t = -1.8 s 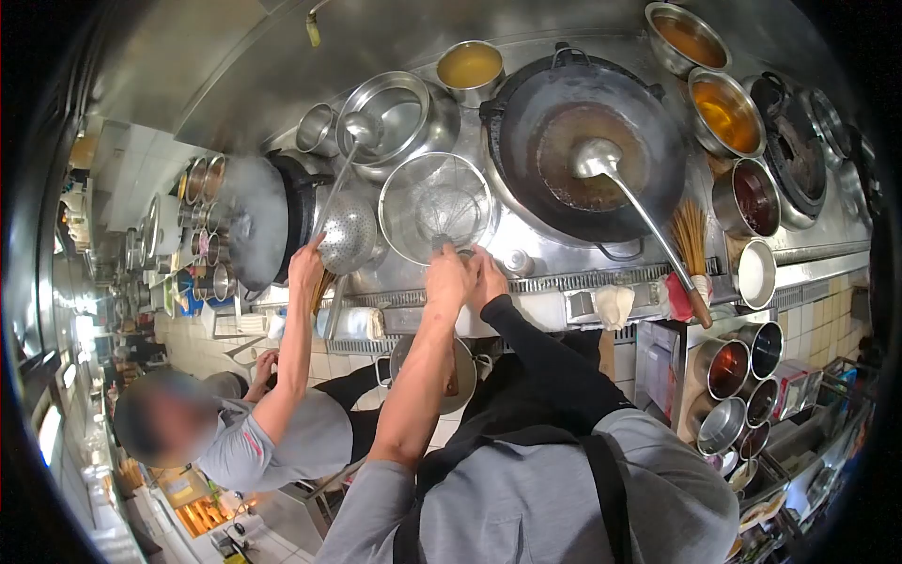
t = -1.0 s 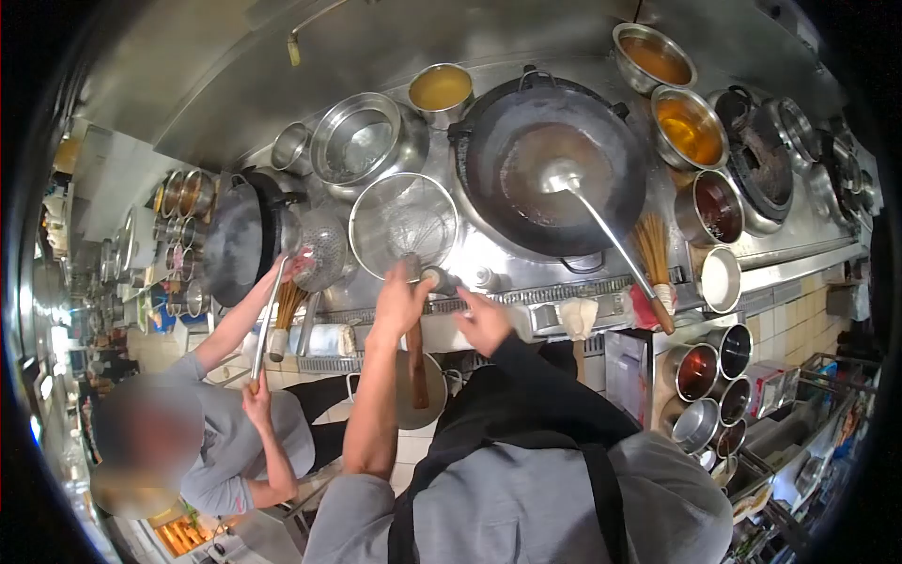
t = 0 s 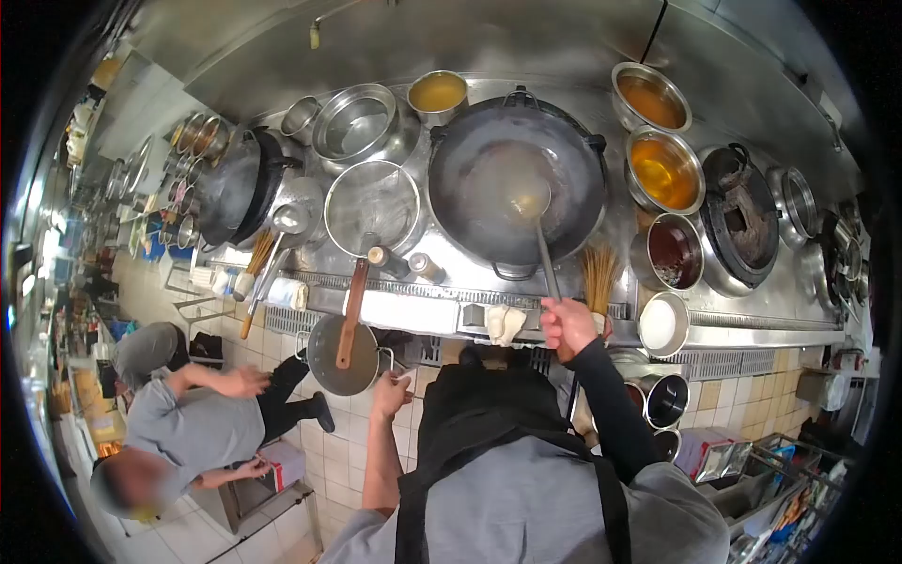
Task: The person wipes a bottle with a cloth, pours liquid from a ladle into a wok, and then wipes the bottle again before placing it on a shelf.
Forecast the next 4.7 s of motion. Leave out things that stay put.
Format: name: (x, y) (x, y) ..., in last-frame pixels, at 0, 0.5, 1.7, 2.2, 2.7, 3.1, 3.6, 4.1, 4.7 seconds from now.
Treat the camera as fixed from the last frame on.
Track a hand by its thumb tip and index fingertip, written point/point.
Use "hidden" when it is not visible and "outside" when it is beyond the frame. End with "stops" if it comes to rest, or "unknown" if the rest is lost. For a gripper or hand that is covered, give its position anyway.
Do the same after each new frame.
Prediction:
long-handled steel ladle: (541, 243) (497, 274) (464, 282) (461, 279) (523, 227) (552, 223) (499, 223) (428, 227) (409, 250)
left hand: (408, 378)/(399, 374) (409, 430)/(408, 432) (406, 422)/(406, 425) (404, 417)/(405, 420) (404, 411)/(403, 411) (381, 329)/(380, 323) (389, 260)/(361, 251) (354, 279)/(343, 262) (328, 314)/(322, 306)
right hand: (551, 299)/(546, 305) (535, 337)/(515, 343) (484, 368)/(477, 367) (474, 375)/(471, 370) (528, 323)/(534, 323) (549, 290)/(554, 295) (532, 284)/(516, 286) (456, 288)/(443, 290) (428, 323)/(426, 321)

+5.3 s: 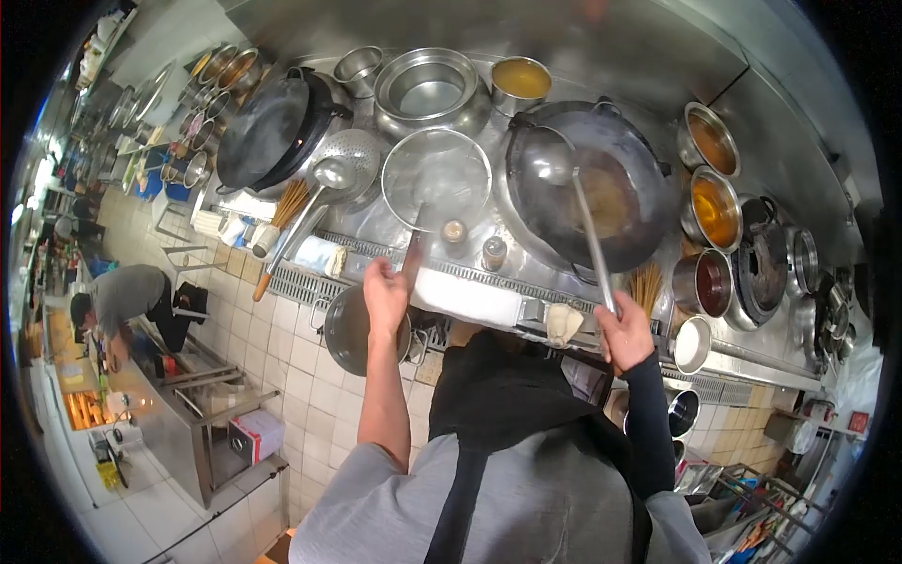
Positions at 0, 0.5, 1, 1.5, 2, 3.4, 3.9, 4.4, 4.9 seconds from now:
long-handled steel ladle: (584, 211) (638, 244) (600, 242) (552, 239) (544, 244) (673, 271) (674, 267) (730, 287) (724, 323)
large black wok: (586, 188) (586, 188) (586, 188) (586, 188) (586, 188) (595, 188) (596, 184) (624, 171) (609, 73)
left hand: (397, 274)/(385, 262) (451, 234)/(455, 209) (453, 238)/(460, 219) (422, 254)/(399, 251) (449, 344)/(435, 339) (602, 294)/(603, 288) (601, 295)/(609, 283) (664, 222)/(664, 218) (661, 16)/(656, 16)
right hand: (597, 313)/(596, 303) (623, 305)/(623, 308) (631, 313)/(614, 309) (590, 317)/(577, 312) (585, 336)/(576, 328) (655, 347)/(656, 338) (654, 347)/(655, 336) (683, 368)/(692, 349) (674, 403)/(684, 387)

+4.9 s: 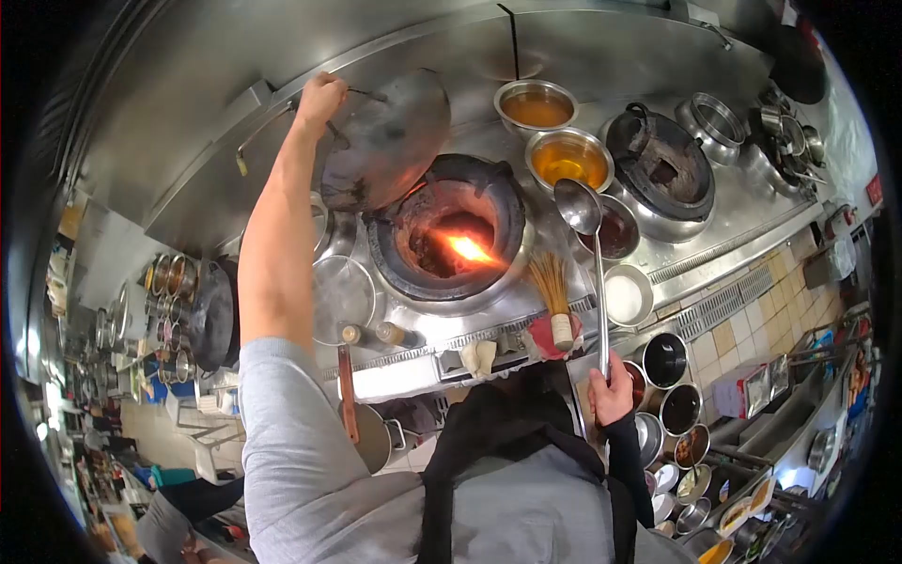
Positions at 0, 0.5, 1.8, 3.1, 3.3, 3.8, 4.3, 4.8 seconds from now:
long-handled steel ladle: (599, 264) (598, 217) (425, 276) hidden hidden hidden hidden hidden
large black wok: (385, 141) (394, 144) (416, 245) stops
left hand: (342, 87)/(344, 89) (375, 113)/(376, 116) (464, 344)/(467, 325) (605, 524)/(611, 518) (593, 549)/(598, 545) outside unknown
right hand: (593, 372)/(599, 349) (599, 344)/(603, 324) (510, 342)/(517, 316) unknown

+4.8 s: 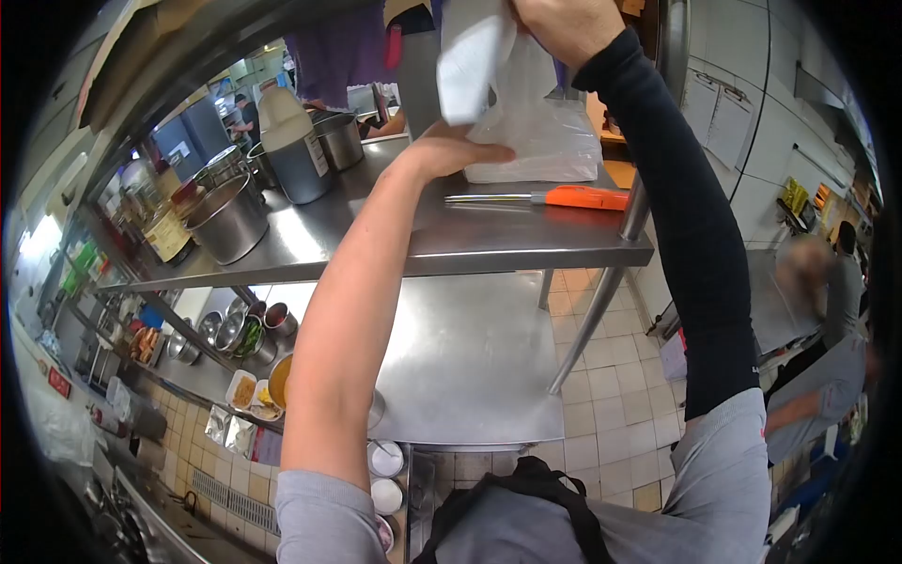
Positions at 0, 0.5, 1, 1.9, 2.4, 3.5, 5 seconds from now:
white paper towels: (474, 59) (497, 48) (540, 140) (553, 34) (439, 392) outside outside
left hand: (511, 161)/(483, 126) (509, 174)/(486, 122) (505, 174)/(481, 116) (508, 178)/(486, 119) (326, 369)/(353, 302) outside outside
right hand: outside outside (529, 100)/(510, 72) (621, 46)/(613, 23) (474, 320)/(454, 303) outside outside

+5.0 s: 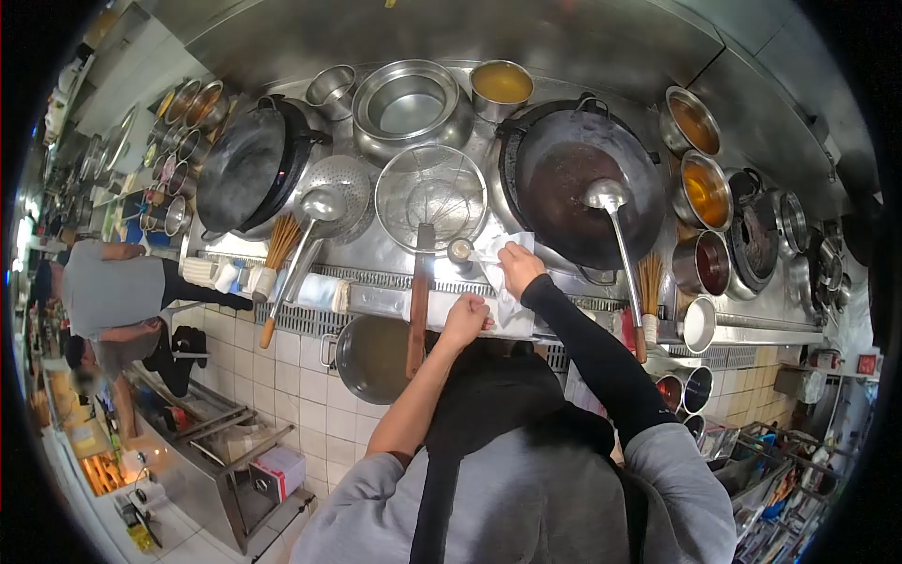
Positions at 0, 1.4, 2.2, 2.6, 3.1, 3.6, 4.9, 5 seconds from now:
white paper towels: (505, 268) (527, 230) (526, 244) (553, 210) (587, 199) (596, 199) (559, 168) (553, 177)
left hand: (486, 308)/(482, 303) (488, 311)/(484, 306) (536, 272)/(521, 235) (566, 255)/(551, 214) (575, 250)/(578, 212) (582, 251)/(585, 218) (581, 254)/(574, 190) (568, 251)/(564, 194)
right hand: (502, 267)/(502, 259) (552, 213)/(565, 214) (540, 247)/(536, 216) (573, 211)/(582, 180) (579, 207)/(600, 185) (593, 202)/(601, 172) (541, 186)/(569, 159) (534, 195)/(560, 165)

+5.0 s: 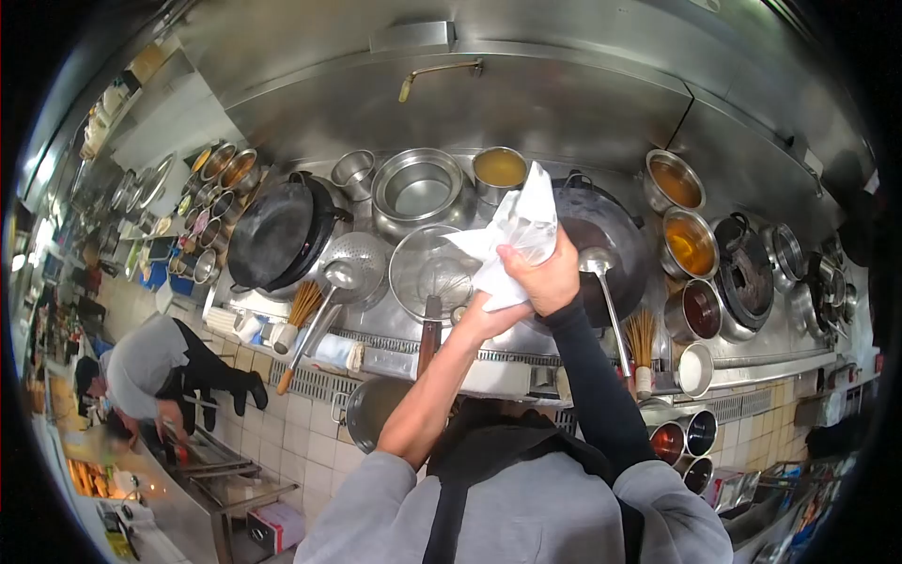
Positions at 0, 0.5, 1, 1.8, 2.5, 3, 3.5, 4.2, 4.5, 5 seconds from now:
plastic squeeze bottle: hidden (548, 221) (524, 229) (527, 253) (580, 289) (685, 405) outside hidden hidden hidden
white paper towels: (516, 237) (529, 273) (553, 266) (519, 304) (575, 344) (652, 447) outside hidden hidden hidden
left hand: (539, 299)/(533, 254) (477, 273)/(473, 250) (567, 249)/(549, 222) (561, 267)/(558, 229) (628, 306)/(622, 263) (706, 434)/(717, 402) outside unknown
right hand: (501, 251)/(522, 228) (525, 263)/(545, 236) (526, 282)/(536, 246) (522, 284)/(505, 287) (581, 310)/(564, 301) (687, 431)/(680, 416) outside unknown

